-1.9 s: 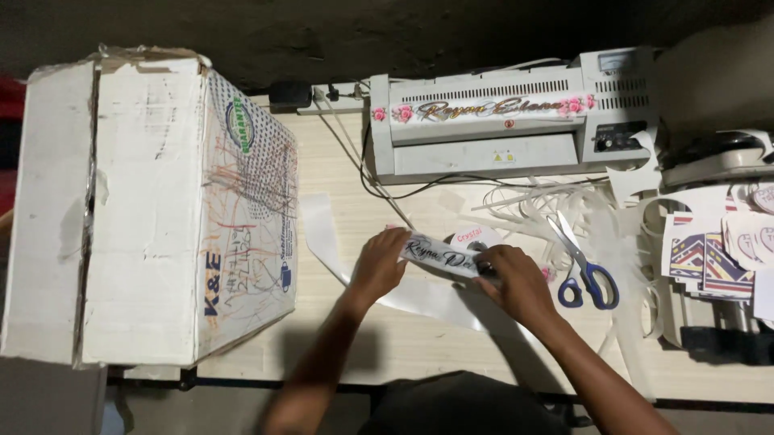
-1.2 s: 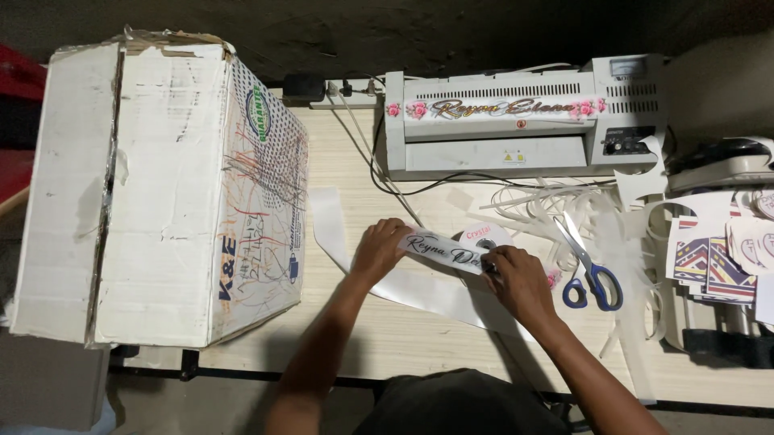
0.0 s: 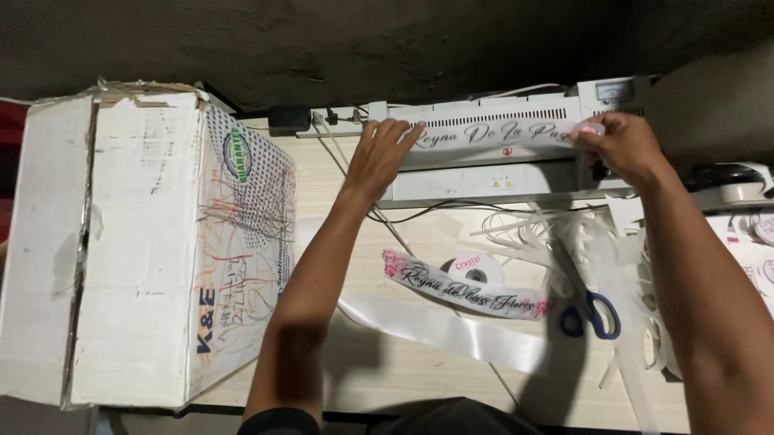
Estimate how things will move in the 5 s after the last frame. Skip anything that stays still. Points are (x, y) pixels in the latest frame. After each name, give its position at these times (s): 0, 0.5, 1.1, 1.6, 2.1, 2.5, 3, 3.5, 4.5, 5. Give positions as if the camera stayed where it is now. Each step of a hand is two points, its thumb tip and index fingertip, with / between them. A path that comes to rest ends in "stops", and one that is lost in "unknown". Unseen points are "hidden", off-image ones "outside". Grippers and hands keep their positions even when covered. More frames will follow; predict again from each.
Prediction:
white Reyna de las Flores ribbon strip: (464, 294) (464, 294) (462, 294) (461, 287) (485, 188) (488, 137) (493, 132) stops
white Rosa Mystica ribbon strip: hidden hidden hidden hidden (464, 294) (464, 294) (462, 288) (462, 291) (472, 145) (475, 146)
left hand: (388, 145)/(420, 123) (401, 247)/(411, 237) (402, 297)/(407, 272) (414, 290)/(427, 265) (398, 202)/(406, 171) (406, 155)/(408, 119) (410, 285)/(414, 260) (404, 285)/(410, 263) (411, 150)/(416, 119) (418, 138)/(427, 108)
right hand: (573, 138)/(575, 136) (507, 236)/(511, 217) (461, 314)/(461, 294) (457, 305)/(457, 285) (585, 197)/(579, 196) (580, 131)/(590, 113) (468, 301)/(467, 284) (459, 307)/(464, 277) (559, 136)/(564, 128) (523, 166)/(519, 164)

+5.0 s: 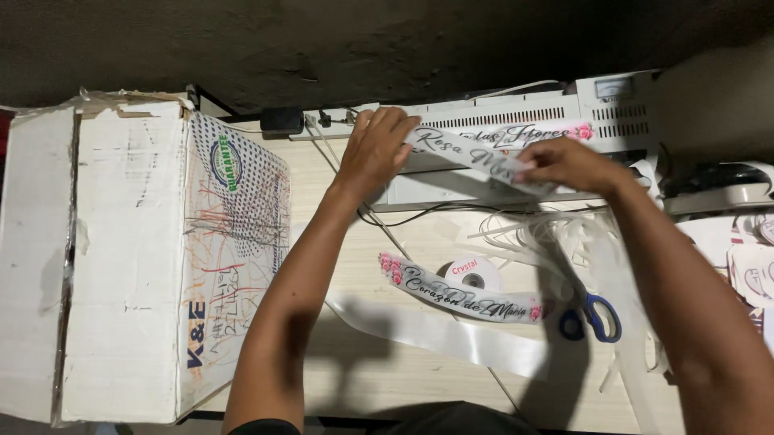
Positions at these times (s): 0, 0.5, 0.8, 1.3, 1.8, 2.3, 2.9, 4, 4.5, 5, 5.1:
white Rosa Mystica ribbon strip: (472, 155) (481, 134) (479, 143) (479, 143) (479, 143) hidden hidden hidden hidden hidden hidden
white Corazon de Maria ribbon strip: (462, 300) (462, 300) (462, 300) (451, 310) (454, 263) (480, 134) (481, 139) (481, 139) (481, 139) hidden hidden
white Reyna De La Paz ribbon strip: hidden hidden hidden hidden (460, 296) (460, 296) (457, 294) (456, 280) (483, 174) (484, 131) (482, 134)
left hand: (412, 149)/(421, 119) (404, 158)/(402, 118) (402, 262)/(408, 246) (401, 308)/(406, 286) (391, 252)/(394, 230) (401, 156)/(404, 121) (406, 282)/(416, 253) (397, 281)/(401, 253) (392, 188)/(395, 156) (401, 175)/(403, 145) (404, 218)/(408, 200)
right hand: (521, 176)/(517, 173) (554, 139)/(563, 116) (471, 283)/(470, 269) (450, 330)/(450, 300) (513, 281)/(506, 273) (569, 124)/(570, 119) (458, 300)/(461, 277) (474, 299)/(471, 286) (578, 179)/(573, 174) (566, 142)/(577, 123) (527, 196)/(537, 172)

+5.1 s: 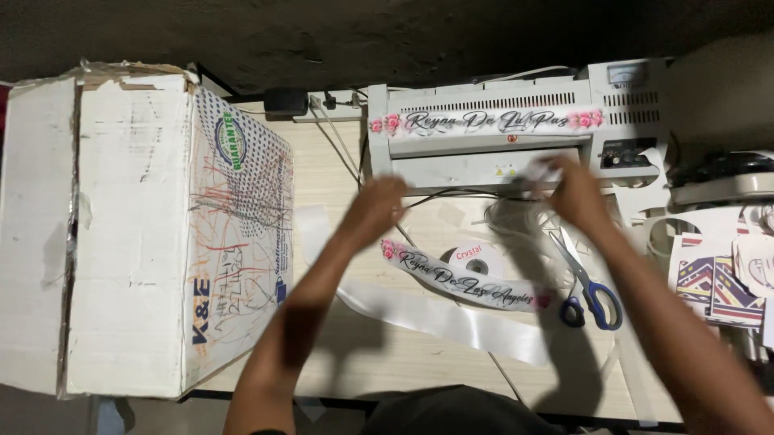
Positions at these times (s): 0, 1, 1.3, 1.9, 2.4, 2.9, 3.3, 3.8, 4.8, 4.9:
white Reyna De Los Angeles ribbon strip: (464, 284) (455, 283) (456, 262) (481, 124) (477, 121) (477, 121) (477, 121) (477, 121) hidden hidden
white Reyna Esperanza ribbon strip: hidden hidden (463, 284) (463, 284) (463, 284) (456, 279) (454, 279) (458, 236) (483, 124) (483, 124)
left hand: (406, 208)/(410, 190) (404, 285)/(413, 260) (401, 254)/(408, 226) (396, 145)/(399, 109) (407, 232)/(411, 214) (406, 274)/(412, 249) (404, 280)/(413, 251) (388, 233)/(390, 206) (405, 256)/(411, 232) (405, 269)/(413, 242)
right hand: (528, 188)/(539, 164) (441, 301)/(446, 263) (475, 279)/(470, 263) (578, 121)/(583, 110) (494, 226)/(498, 205) (453, 296)/(455, 280) (444, 293)/(450, 263) (515, 259)/(511, 248) (471, 264)/(469, 248) (460, 288)/(461, 269)

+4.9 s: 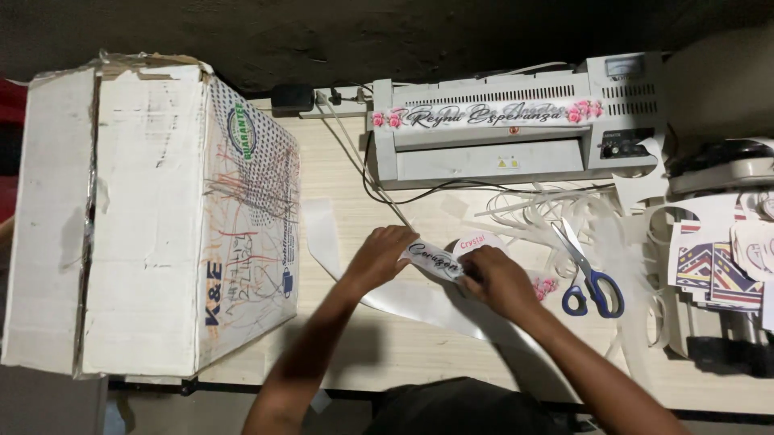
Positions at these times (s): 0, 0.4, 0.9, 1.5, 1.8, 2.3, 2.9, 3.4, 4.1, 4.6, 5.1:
white Corazon de Maria ribbon strip: (460, 268) (459, 271) (459, 272) (462, 204) (484, 119) (479, 113) (479, 113) (479, 113) hidden hidden hidden
white Reyna De Los Angeles ribbon strip: hidden hidden hidden (465, 272) (465, 272) (465, 272) (460, 269) (456, 229) (476, 112) stops
white Reyna Fe ribbon strip: hidden hidden hidden hidden hidden hidden hidden (468, 274) (468, 274) (453, 266) (452, 270)
left hand: (410, 261)/(416, 235) (410, 263)/(417, 240) (406, 264)/(414, 242) (391, 201)/(398, 178) (400, 140)/(407, 108) (405, 221)/(410, 206) (409, 264)/(417, 241) (400, 218)/(407, 194) (408, 148)/(411, 117) (419, 256)/(410, 238) (427, 254)/(429, 254)
right hand: (464, 278)/(465, 260) (458, 284)/(462, 267) (458, 284)/(462, 265) (535, 221)/(525, 214) (574, 123)/(575, 121) (503, 217)/(498, 195) (457, 284)/(458, 262) (501, 253)/(494, 241) (560, 123)/(577, 94) (454, 286)/(453, 262) (449, 290)/(449, 267)

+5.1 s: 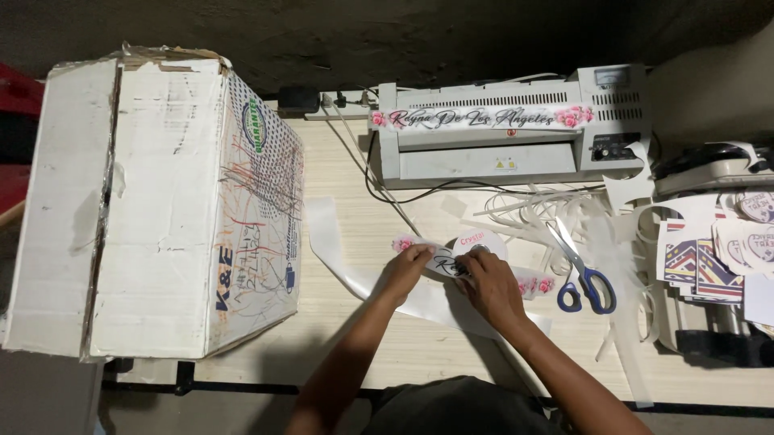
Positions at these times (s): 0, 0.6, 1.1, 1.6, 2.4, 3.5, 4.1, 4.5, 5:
white Reyna Fe ribbon strip: (457, 266) (452, 234) (480, 131) (478, 106) (486, 109) (486, 109) hidden hidden hidden
white Reyna del Cielo ribbon strip: hidden (462, 267) (462, 267) (462, 267) (458, 262) (470, 215) (481, 105) stops
left hand: (432, 251)/(434, 251) (409, 213)/(410, 209) (459, 110)/(461, 104) (421, 95)/(421, 88) (394, 252)/(403, 225) (404, 194)/(410, 175) (406, 119)/(409, 78) (409, 227)/(409, 215) (414, 258)/(422, 232)
right hand: (457, 281)/(458, 259) (500, 253)/(496, 245) (502, 138)/(507, 95) (528, 106)/(529, 101) (459, 280)/(461, 260) (523, 242)/(518, 237) (558, 107)/(571, 84) (475, 248)/(475, 231) (463, 276)/(463, 253)

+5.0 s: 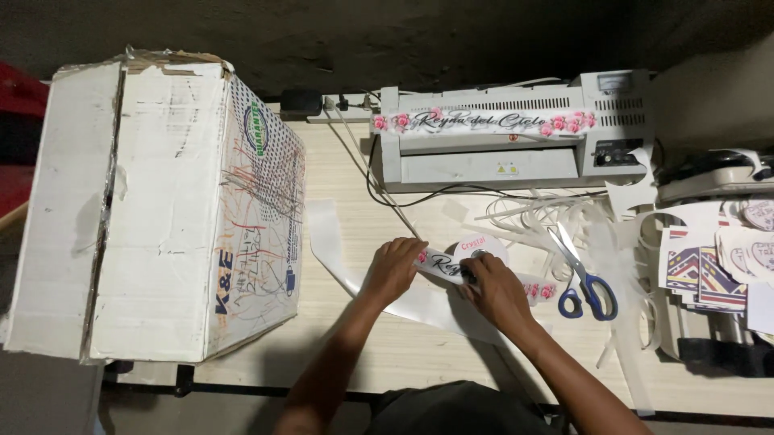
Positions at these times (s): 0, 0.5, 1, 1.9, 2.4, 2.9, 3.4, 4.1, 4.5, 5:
white Reyna Fe ribbon strip: (462, 271) (458, 247) (486, 123) (484, 108) (484, 108) (484, 108) hidden hidden hidden hidden
white Rosa Mystica ribbon strip: hidden (463, 271) (463, 271) (463, 261) (460, 263) (470, 233) (494, 106) (486, 110) stops
white Reyna Emperatriz ribbon strip: hidden hidden hidden hidden hidden (466, 263) (466, 263) (462, 262) (460, 261) (470, 210)
left hand: (415, 268)/(423, 242) (411, 231)/(420, 211) (416, 131)/(426, 108) (407, 261)/(410, 233) (405, 261)/(410, 237) (395, 212)/(401, 187) (419, 120)/(421, 86) (409, 261)/(415, 231) (409, 263)/(414, 238) (397, 203)/(403, 175)
right hand: (464, 288)/(464, 265) (474, 265)/(470, 246) (544, 124)/(547, 128) (472, 277)/(472, 256) (459, 273)/(466, 237) (528, 252)/(521, 244) (568, 105)/(573, 95) (468, 277)/(470, 254) (459, 274)/(464, 240) (532, 231)/(527, 225)

